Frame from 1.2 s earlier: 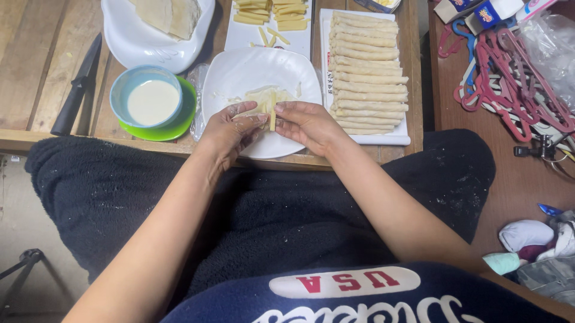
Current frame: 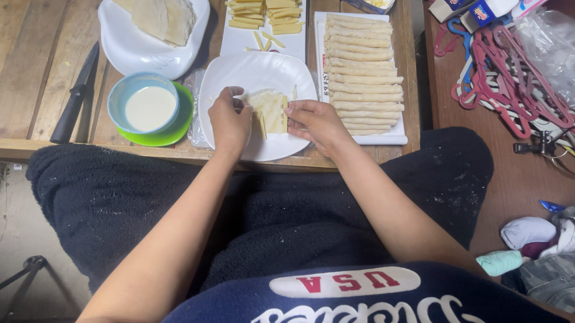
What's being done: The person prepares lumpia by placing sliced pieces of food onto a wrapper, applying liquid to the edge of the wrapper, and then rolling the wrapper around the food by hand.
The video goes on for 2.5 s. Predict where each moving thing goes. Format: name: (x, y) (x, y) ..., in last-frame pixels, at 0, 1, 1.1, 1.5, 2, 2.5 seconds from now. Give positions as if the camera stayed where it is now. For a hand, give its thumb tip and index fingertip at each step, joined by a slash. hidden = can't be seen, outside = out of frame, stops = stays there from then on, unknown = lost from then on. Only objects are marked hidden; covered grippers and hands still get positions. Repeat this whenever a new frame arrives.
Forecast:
left hand: (248, 109)/(241, 93) (245, 107)/(266, 81) (249, 109)/(270, 81) (251, 112)/(277, 80) (251, 114)/(268, 66) (263, 119)/(239, 80)
right hand: (289, 112)/(286, 110) (269, 113)/(271, 103) (267, 114)/(269, 104) (269, 116)/(270, 107) (270, 114)/(271, 102) (288, 99)/(285, 103)

